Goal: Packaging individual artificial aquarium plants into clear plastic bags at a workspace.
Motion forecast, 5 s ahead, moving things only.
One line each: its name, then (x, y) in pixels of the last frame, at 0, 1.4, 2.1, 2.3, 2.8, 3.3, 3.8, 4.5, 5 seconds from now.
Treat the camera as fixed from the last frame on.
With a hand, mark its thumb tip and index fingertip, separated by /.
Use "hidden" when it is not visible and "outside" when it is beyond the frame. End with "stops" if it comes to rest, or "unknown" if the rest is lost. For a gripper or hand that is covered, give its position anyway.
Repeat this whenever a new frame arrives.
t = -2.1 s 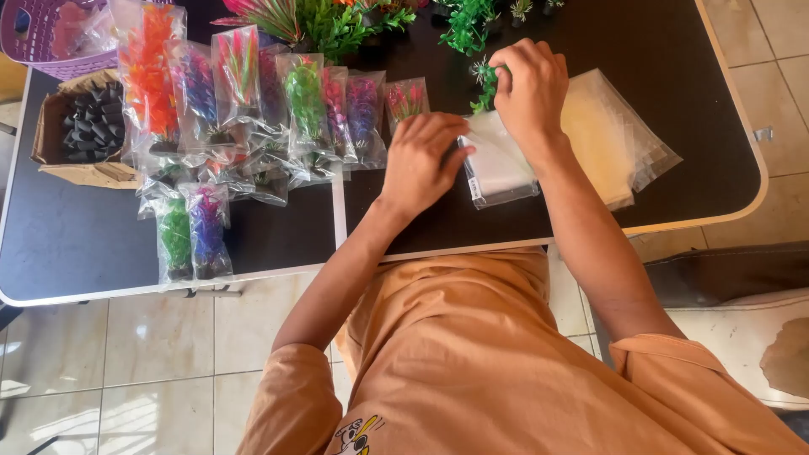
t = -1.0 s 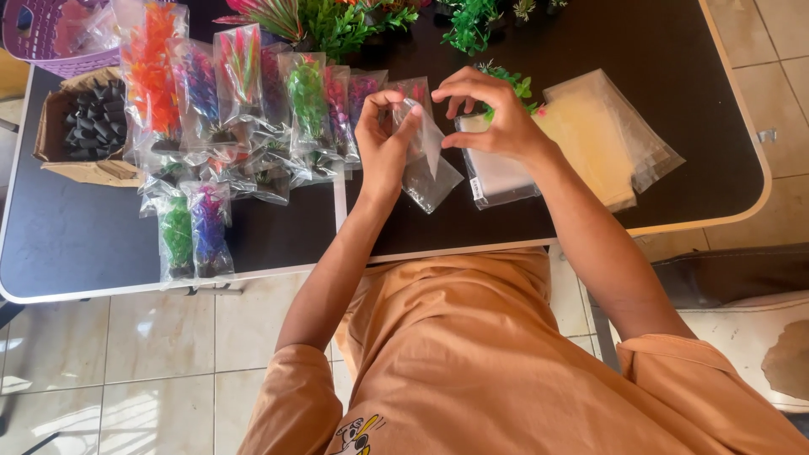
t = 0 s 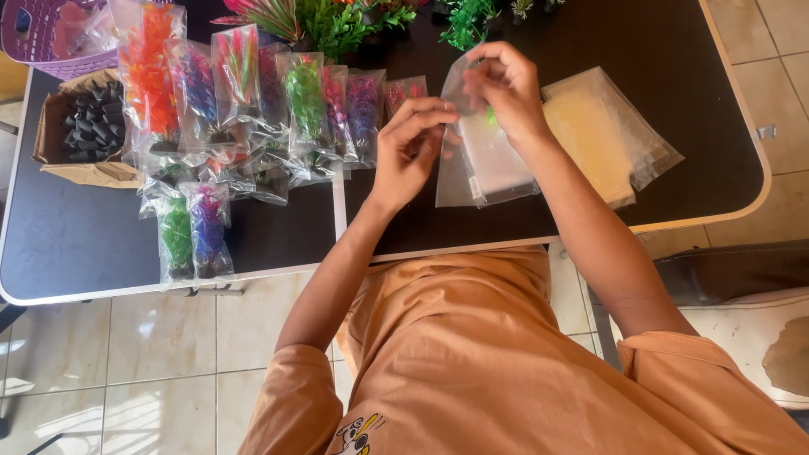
green artificial plant with pink flower tip: hidden (490, 93) (491, 70) (482, 71) (471, 96) (472, 100) (471, 109) (464, 117) (465, 118)
clear plastic bag: (461, 133) (395, 165) (394, 181) (389, 176) (391, 178) (393, 178) (398, 179) (397, 183) (389, 172)
left hand: (439, 129)/(457, 122) (418, 120)/(411, 121) (430, 147)/(420, 132) (424, 135)/(410, 121) (424, 136)/(410, 110) (424, 128)/(411, 123) (430, 139)/(426, 127) (433, 141)/(431, 123) (431, 135)/(432, 112)
right hand: (461, 76)/(466, 61) (457, 87)/(479, 79) (503, 86)/(493, 56) (473, 83)/(468, 50) (472, 98)/(451, 87) (470, 97)/(454, 93) (464, 112)/(451, 107) (452, 119)/(443, 115) (450, 122)/(444, 120)

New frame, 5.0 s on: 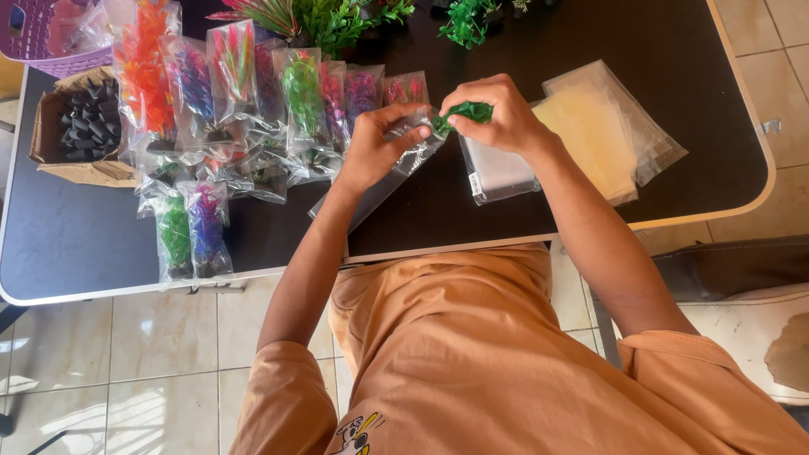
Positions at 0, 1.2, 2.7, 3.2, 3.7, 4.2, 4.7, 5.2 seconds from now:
green artificial plant with pink flower tip: (464, 115) (449, 107) (447, 112) (444, 108) (444, 105) (443, 108) (437, 104) (434, 114)
right hand: (448, 119)/(443, 117) (434, 122)/(425, 89) (435, 121)/(436, 107) (437, 109)/(445, 101) (440, 109)/(452, 104) (433, 119)/(442, 107) (444, 120)/(430, 87) (443, 129)/(427, 83)

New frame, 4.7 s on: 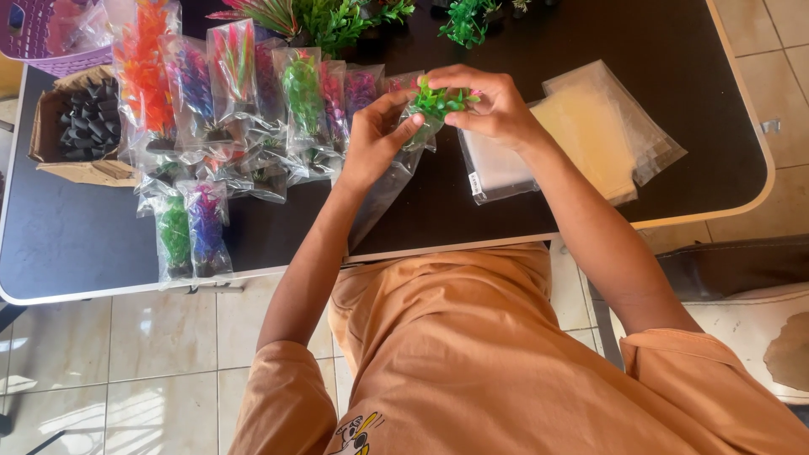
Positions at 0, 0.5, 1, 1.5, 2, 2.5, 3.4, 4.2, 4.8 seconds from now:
green artificial plant with pink flower tip: (437, 104) (434, 113) (432, 121) (432, 114) (425, 127) (421, 122) (414, 127) (411, 129) (434, 140)
clear plastic bag: (391, 169) (383, 168) (374, 162) (375, 160) (374, 162) (375, 161) (376, 161) (377, 161) (431, 173)
left hand: (423, 119)/(422, 95) (435, 142)/(426, 95) (413, 154)/(423, 92) (440, 139)/(410, 96) (442, 143)/(418, 112) (442, 138)/(415, 103) (444, 136)/(417, 99) (435, 135)/(423, 98) (432, 129)/(432, 87)
right hand: (445, 119)/(431, 86) (443, 128)/(427, 82) (440, 130)/(446, 106) (439, 116)/(444, 100) (425, 137)/(430, 117) (435, 123)/(433, 107) (433, 119)/(434, 111) (427, 134)/(425, 128) (452, 112)/(454, 111)

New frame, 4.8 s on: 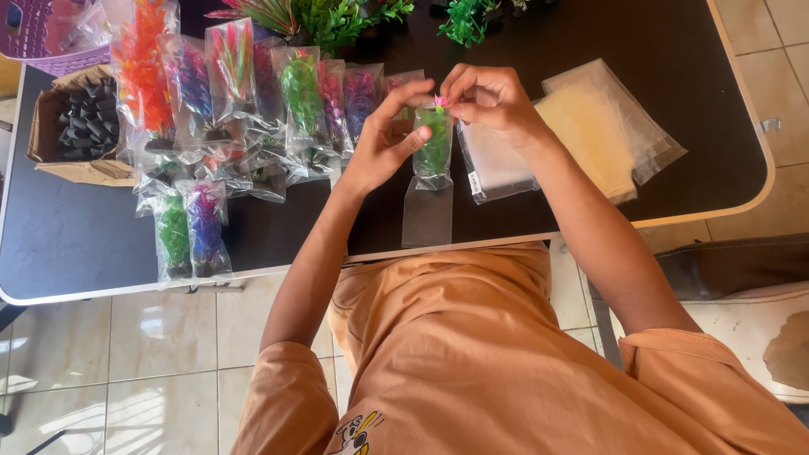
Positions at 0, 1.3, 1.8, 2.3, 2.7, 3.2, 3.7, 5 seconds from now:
green artificial plant with pink flower tip: (432, 139) (427, 139) (429, 105) (449, 59) (433, 70) (438, 65) (451, 86) (443, 119)
clear plastic bag: (430, 172) (436, 168) (433, 125) (443, 74) (432, 79) (435, 76) (450, 90) (445, 109)
left hand: (430, 128)/(431, 85) (409, 113)/(405, 109) (415, 125)/(389, 70) (445, 150)/(423, 78) (444, 147)/(444, 138) (443, 151)/(442, 140) (444, 151)/(441, 135) (452, 172)/(452, 121)
right hand: (450, 111)/(453, 109) (431, 157)/(406, 124) (432, 123)/(425, 95) (452, 85)/(446, 36) (440, 88)/(423, 29) (445, 75)/(430, 16) (444, 90)/(421, 23) (421, 70)/(417, 67)

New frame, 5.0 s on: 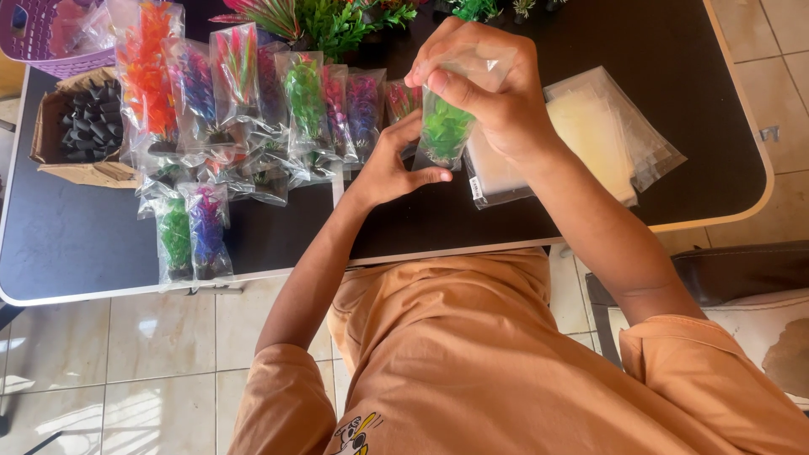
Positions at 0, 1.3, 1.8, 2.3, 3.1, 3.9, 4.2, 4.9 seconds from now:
green artificial plant with pink flower tip: (446, 124) (441, 148) (444, 153) (467, 216) (455, 226) stops
clear plastic bag: (449, 114) (443, 129) (447, 129) (473, 199) (455, 204) (448, 195) (446, 198) (448, 208)
left hand: (454, 176)/(455, 126) (442, 172)/(455, 135) (449, 174)/(456, 131) (472, 240)/(472, 205) (442, 212)/(433, 195) (437, 214)/(414, 179) (420, 217)/(437, 204) (430, 213)/(429, 208)
right hand: (426, 76)/(422, 73) (416, 92)/(411, 96) (474, 131)/(454, 68) (497, 200)/(499, 181) (483, 200)/(484, 200) (477, 193)/(482, 178) (486, 188)/(476, 185) (472, 202)/(467, 205)

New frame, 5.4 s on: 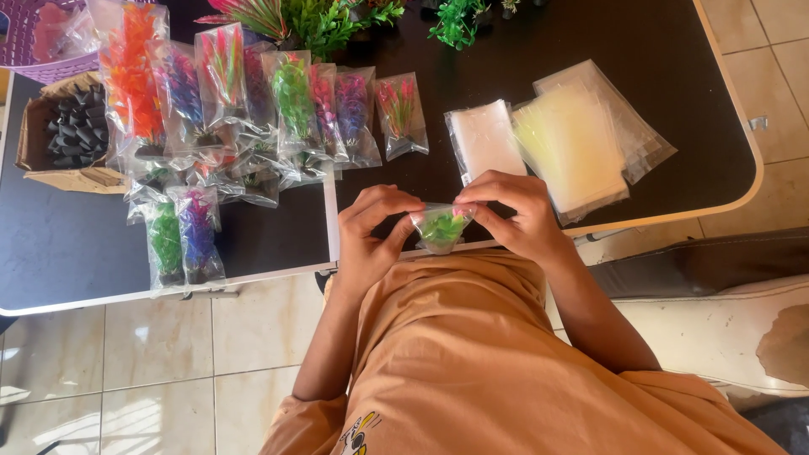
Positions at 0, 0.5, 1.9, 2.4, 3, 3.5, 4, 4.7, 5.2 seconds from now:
green artificial plant with pink flower tip: (441, 227) (439, 225) (438, 219) (438, 217) (412, 228) (424, 223) (432, 215) (430, 219) (437, 209)
clear plastic bag: (441, 225) (438, 224) (436, 221) (432, 219) (412, 228) (420, 223) (429, 218) (427, 221) (434, 210)
left hand: (423, 214)/(424, 207) (422, 249)/(433, 197) (447, 227)/(437, 202) (433, 209)/(430, 203) (443, 227)/(435, 205) (447, 222)/(433, 191) (458, 222)/(438, 184) (452, 218)/(440, 196) (428, 208)/(421, 191)
right hand: (463, 202)/(457, 201) (476, 204)/(439, 197) (431, 228)/(431, 195) (420, 234)/(419, 192) (412, 252)/(413, 225) (443, 215)/(423, 210) (459, 208)/(445, 221) (449, 208)/(446, 223) (471, 194)/(447, 211)

